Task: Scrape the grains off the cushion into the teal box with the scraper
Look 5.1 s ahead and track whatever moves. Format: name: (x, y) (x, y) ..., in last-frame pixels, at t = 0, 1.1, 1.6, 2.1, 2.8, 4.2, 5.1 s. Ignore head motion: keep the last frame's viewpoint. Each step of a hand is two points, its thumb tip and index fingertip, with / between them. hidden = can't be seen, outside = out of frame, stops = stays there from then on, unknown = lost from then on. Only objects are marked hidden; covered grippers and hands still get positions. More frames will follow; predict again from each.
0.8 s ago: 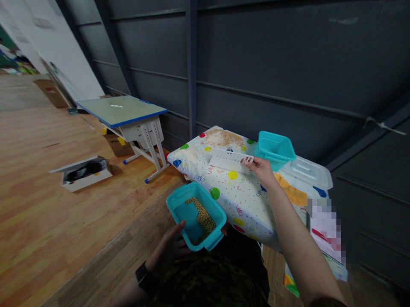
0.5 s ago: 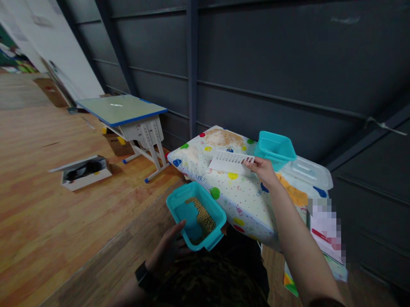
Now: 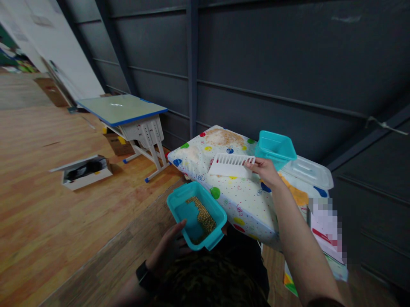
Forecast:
white slotted scraper: (231, 165) (232, 167) (242, 165) (247, 181) (240, 184) (228, 154) (210, 141)
right hand: (243, 164)/(243, 163) (242, 166)/(244, 165) (251, 164)/(253, 162) (256, 180)/(258, 181) (251, 184)/(253, 184) (228, 166)/(227, 161) (214, 148)/(214, 146)

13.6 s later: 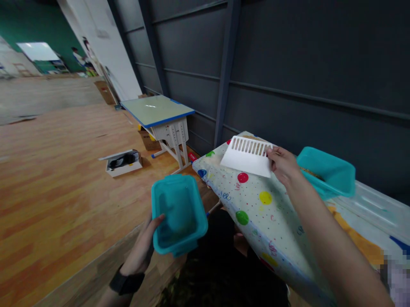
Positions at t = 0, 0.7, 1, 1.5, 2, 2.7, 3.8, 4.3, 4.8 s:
white slotted scraper: (249, 156) (223, 146) (226, 146) (222, 141) (208, 145) (207, 145) (212, 142) (216, 141) (215, 145)
teal box with white grains: (178, 214) (188, 210) (192, 209) (195, 210) (196, 213) hidden (195, 210) stops
right hand: (261, 145)/(267, 151) (232, 140)/(237, 139) (234, 142)/(238, 139) (228, 133)/(233, 131) (212, 130)/(213, 130) (212, 132)/(212, 131) (219, 128)/(219, 129) (227, 122)/(224, 129) (226, 127)/(224, 134)

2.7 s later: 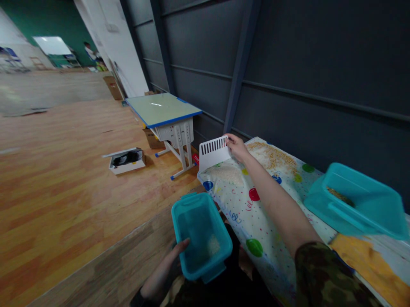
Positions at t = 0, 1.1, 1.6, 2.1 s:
white slotted scraper: (215, 153) (221, 150) (225, 149) (224, 153)
right hand: (221, 139)/(221, 137) (229, 134)/(229, 135) (240, 129)/(235, 135) (239, 134)/(234, 141)

